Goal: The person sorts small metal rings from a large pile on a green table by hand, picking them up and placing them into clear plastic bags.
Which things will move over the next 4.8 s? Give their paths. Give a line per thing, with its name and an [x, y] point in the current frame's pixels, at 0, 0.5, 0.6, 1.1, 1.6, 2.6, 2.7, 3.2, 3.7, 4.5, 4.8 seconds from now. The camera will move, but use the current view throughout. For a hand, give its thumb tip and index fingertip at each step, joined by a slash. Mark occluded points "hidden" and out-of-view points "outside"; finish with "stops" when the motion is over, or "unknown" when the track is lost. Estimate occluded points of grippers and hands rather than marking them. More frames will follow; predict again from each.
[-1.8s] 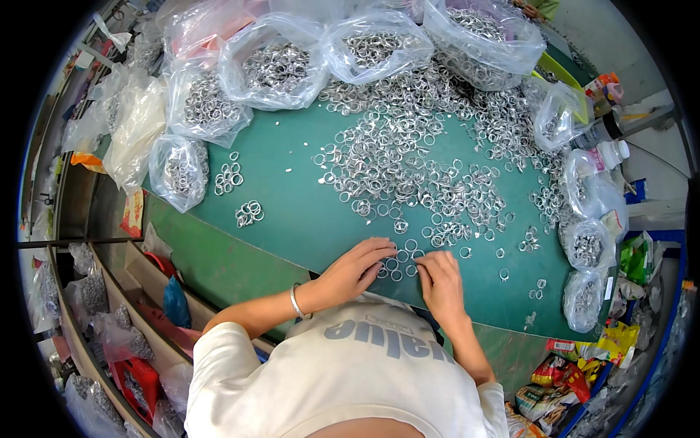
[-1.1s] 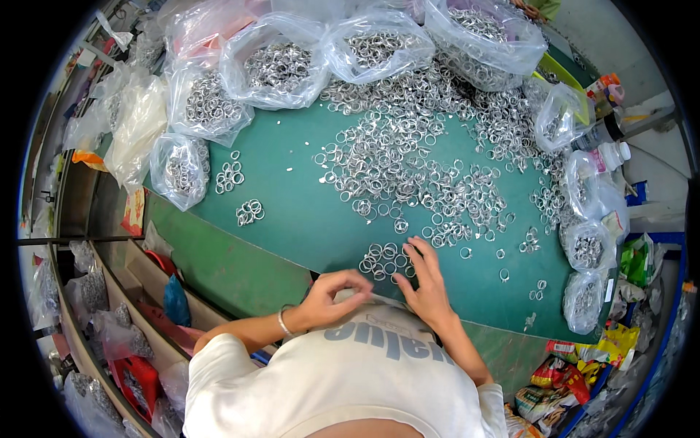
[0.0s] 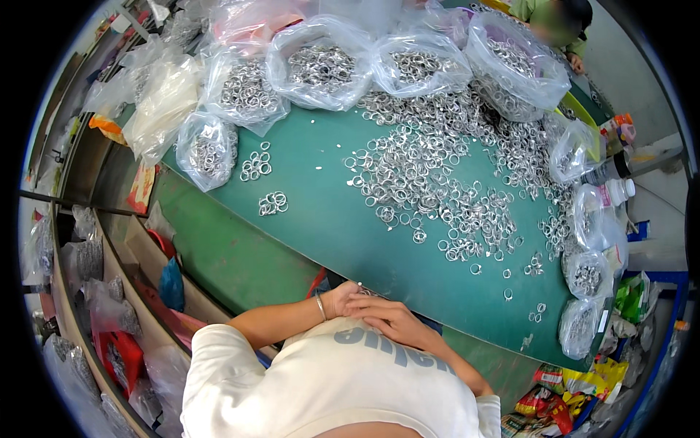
bunch of silver rings: [364, 291] [322, 296] [320, 293] [248, 192] [276, 155] hidden hidden hidden hidden hidden hidden
bunch of silver rings: [256, 163] [256, 163] [256, 163] [256, 163] [256, 163] [256, 163] [256, 163] [256, 163] [252, 174] [229, 215] [253, 217]
left hand: [372, 279]/[389, 290] [344, 277]/[336, 297] [339, 268]/[329, 294] [235, 167]/[243, 172] [273, 139]/[280, 133] [284, 170]/[277, 143] [287, 168]/[282, 148] [239, 185]/[238, 175] [222, 210]/[210, 206] [231, 223]/[230, 205] [242, 221]/[245, 208]
right hand: [365, 322]/[354, 313] [412, 271]/[406, 267] [409, 272]/[403, 269] [405, 276]/[399, 273] [409, 273]/[403, 269] [387, 265]/[380, 262] [387, 266]/[380, 263] [336, 236]/[326, 220] [261, 179]/[269, 148] [227, 236]/[227, 218] [245, 227]/[237, 222]

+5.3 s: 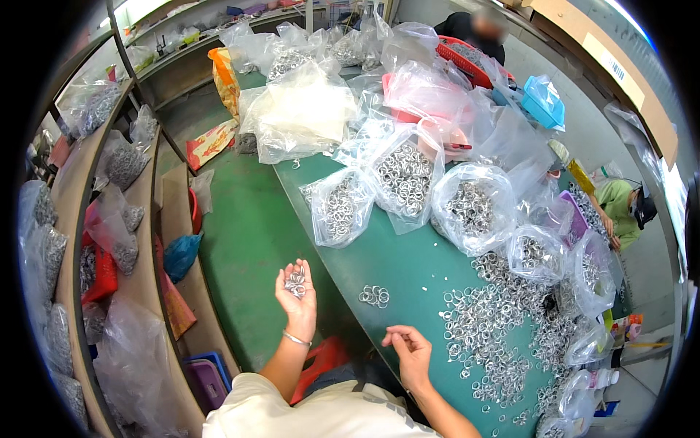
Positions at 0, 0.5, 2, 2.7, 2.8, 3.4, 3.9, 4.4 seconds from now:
left hand: [280, 270]/[287, 267] [384, 144]/[393, 144] [302, 360]/[299, 361] [402, 340]/[417, 329] [434, 361]/[460, 347] [460, 332]/[476, 329] [462, 312]/[471, 307] [448, 350]/[460, 343]
right hand: [393, 334]/[386, 329] [428, 338]/[422, 333] [461, 376]/[463, 360] [464, 374]/[504, 365] [464, 369]/[500, 356] [477, 359]/[487, 353] [472, 363]/[503, 347] [490, 369]/[498, 367]

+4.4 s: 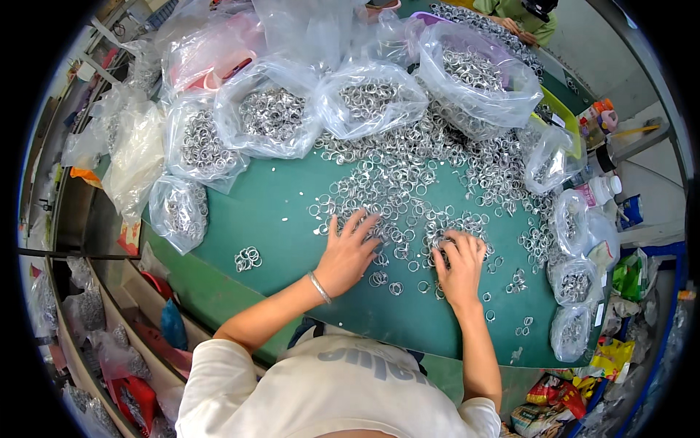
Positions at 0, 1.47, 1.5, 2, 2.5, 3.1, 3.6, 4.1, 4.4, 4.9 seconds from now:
left hand: [370, 256]/[378, 242] [350, 310]/[355, 304] [348, 311]/[353, 304] [338, 275]/[339, 252] [323, 236]/[321, 227] [337, 262]/[337, 242] [339, 229]/[346, 214] [334, 198]/[336, 175] [333, 187]/[336, 169] [324, 181]/[326, 165]
right hand: [435, 251]/[442, 245] [351, 271]/[346, 251] [354, 269]/[350, 250] [389, 246]/[388, 226] [398, 221]/[398, 209] [349, 214]/[344, 189] [365, 224]/[364, 208] [370, 197]/[371, 187] [369, 210]/[374, 204] [365, 197]/[366, 176]

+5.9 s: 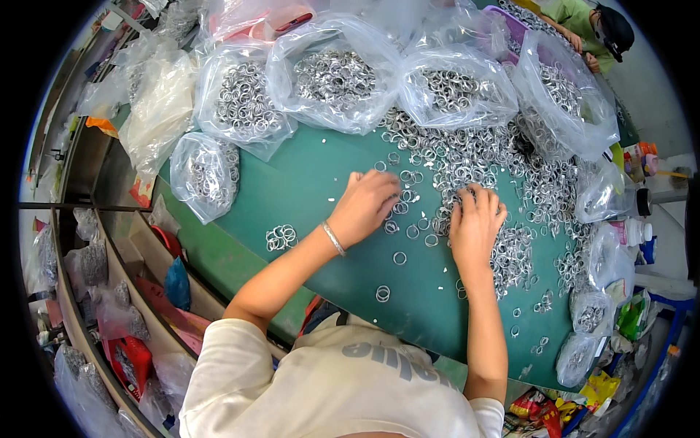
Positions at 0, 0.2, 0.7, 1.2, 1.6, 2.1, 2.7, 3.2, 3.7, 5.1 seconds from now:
small handful of silver rings: hidden hidden hidden hidden hidden hidden [434, 216] [450, 243] [464, 270] [470, 260]
left hand: [395, 208]/[398, 193] [405, 220]/[416, 191] [391, 216]/[401, 200] [387, 187]/[390, 178] [418, 224]/[434, 212] [444, 222]/[452, 211] [451, 226]/[450, 223] [470, 266]/[489, 254] [471, 275]/[485, 266] [484, 252]/[491, 255]
right hand: [453, 204]/[461, 191] [439, 220]/[450, 200] [466, 265]/[469, 256] [433, 289]/[445, 259] [487, 276]/[491, 269] [499, 254]/[504, 244] [494, 276]/[500, 269] [497, 274]/[511, 265] [490, 301]/[493, 288] [539, 267]/[532, 257]

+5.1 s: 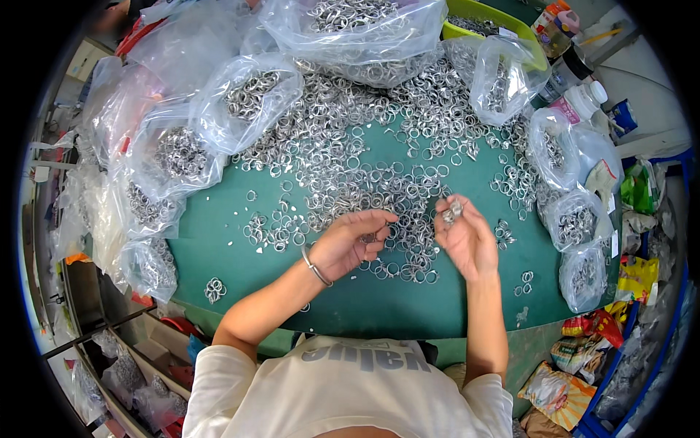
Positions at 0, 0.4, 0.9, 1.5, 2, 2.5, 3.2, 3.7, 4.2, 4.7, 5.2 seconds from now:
small handful of silver rings: [369, 237] [365, 257] [360, 281] hidden hidden hidden hidden [371, 290] [337, 285] [324, 278] [326, 286]
left hand: [380, 221]/[393, 219] [380, 249]/[402, 265] [380, 279]/[391, 272] [408, 266]/[414, 248] [396, 243]/[402, 230] [404, 222]/[406, 204] [385, 228]/[379, 231] [370, 256]/[385, 260] [345, 258]/[348, 276] [338, 262]/[346, 259] [339, 264]/[348, 263]
right hand: [458, 204]/[448, 196] [364, 298]/[366, 271] [430, 270]/[438, 255] [477, 234]/[481, 223] [440, 242]/[445, 238] [464, 250]/[462, 238] [472, 217]/[478, 208] [370, 293]/[368, 279] [360, 225]/[352, 203] [436, 233]/[432, 221] [411, 266]/[412, 256]

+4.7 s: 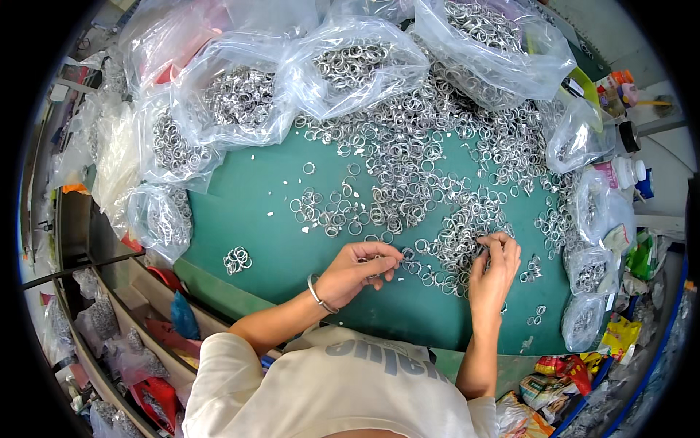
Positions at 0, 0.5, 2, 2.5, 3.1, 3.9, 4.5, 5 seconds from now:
small handful of silver rings: [372, 274] [373, 282] [377, 302] [380, 299] [410, 270] hidden hidden hidden
tangled clump of silver rings: hidden hidden [498, 261] [488, 260] [474, 254] [457, 261] [459, 271] [460, 274]
left hand: [391, 261]/[398, 259] [392, 263]/[399, 263] [402, 277]/[408, 286] [404, 276]/[410, 285] [437, 279]/[438, 269] [446, 262]/[453, 252] [445, 272]/[451, 267] [450, 275]/[450, 283]
right hand: [481, 253]/[482, 241] [453, 278]/[456, 269] [498, 261]/[502, 250] [490, 263]/[495, 254] [470, 257]/[477, 252] [452, 269]/[465, 256] [449, 277]/[456, 259] [454, 282]/[464, 264]

